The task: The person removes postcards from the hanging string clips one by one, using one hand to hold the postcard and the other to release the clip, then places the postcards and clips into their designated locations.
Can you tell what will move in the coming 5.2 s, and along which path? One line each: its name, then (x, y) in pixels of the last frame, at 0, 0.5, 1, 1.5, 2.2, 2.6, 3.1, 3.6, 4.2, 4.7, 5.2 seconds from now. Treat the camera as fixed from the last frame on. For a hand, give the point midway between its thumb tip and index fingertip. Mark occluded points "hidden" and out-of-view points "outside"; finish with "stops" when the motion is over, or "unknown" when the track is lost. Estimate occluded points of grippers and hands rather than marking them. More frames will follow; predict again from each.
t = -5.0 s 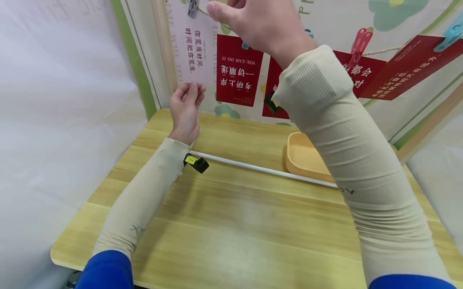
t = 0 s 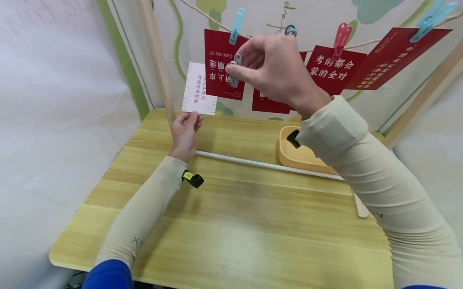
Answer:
white postcard: (200, 89) (204, 99) (208, 109) (208, 116) (210, 124) (212, 128) (212, 129) (212, 130) (212, 131) (212, 134) (214, 135)
gray clothespin: (236, 70) (258, 97) (271, 119) (280, 133) (291, 135) (297, 134) (298, 139) (296, 145) (291, 147) (288, 149) (293, 151)
left hand: (195, 110) (198, 117) (200, 125) (200, 131) (202, 136) (204, 137) (205, 136) (205, 135) (203, 137) (205, 137) (210, 134)
right hand: (233, 63) (256, 92) (268, 118) (277, 133) (288, 132) (294, 131) (295, 138) (293, 145) (291, 149) (291, 148) (289, 137)

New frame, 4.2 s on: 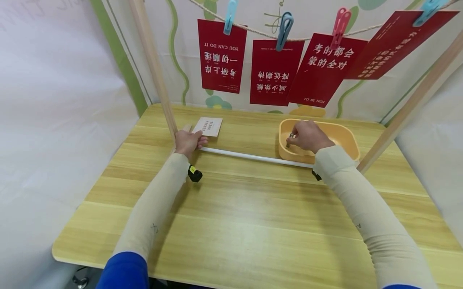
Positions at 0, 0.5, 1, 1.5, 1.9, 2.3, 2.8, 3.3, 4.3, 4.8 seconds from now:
left hand: (201, 133) (203, 132) (208, 130) (211, 128) (214, 124) (215, 121) (213, 114) (212, 109) (209, 96) (206, 89)
right hand: (291, 143) (291, 142) (289, 131) (286, 130) (281, 133) (279, 133) (276, 130) (273, 127) (266, 111) (265, 104)

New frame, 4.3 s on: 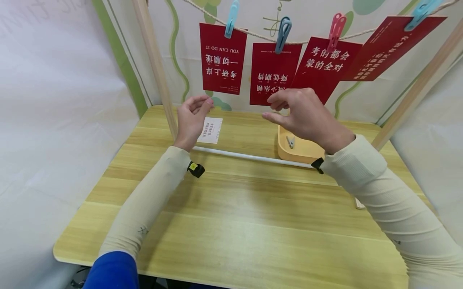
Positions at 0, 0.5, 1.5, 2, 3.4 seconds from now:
red "You can do it" postcard: (222, 59) (222, 59) (222, 63) (223, 66) (225, 71)
light blue clothespin: (231, 19) (231, 19) (231, 19) (231, 19) (231, 32)
right hand: (266, 111) (265, 104) (257, 72) (248, 50) (228, 22)

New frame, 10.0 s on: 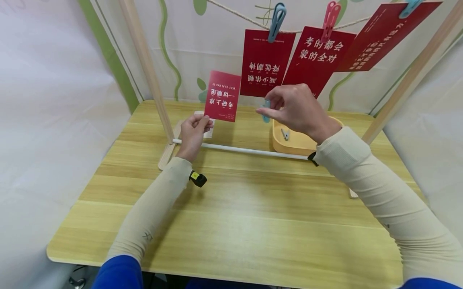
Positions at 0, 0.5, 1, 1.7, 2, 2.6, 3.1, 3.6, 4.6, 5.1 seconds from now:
red "You can do it" postcard: (223, 96) (223, 100) (224, 106) (225, 112) (225, 114) (227, 119) (227, 123) (228, 124) (231, 127) (231, 127)
light blue clothespin: (266, 111) (271, 115) (278, 119) (282, 125) (285, 126) (292, 127) (293, 130) (293, 133) (296, 138) (297, 139)
left hand: (207, 115) (208, 118) (209, 122) (210, 125) (211, 127) (214, 129) (216, 131) (216, 132) (216, 137) (215, 138)
right hand: (262, 108) (267, 112) (273, 118) (279, 124) (283, 124) (289, 125) (290, 129) (290, 132) (294, 137) (295, 140)

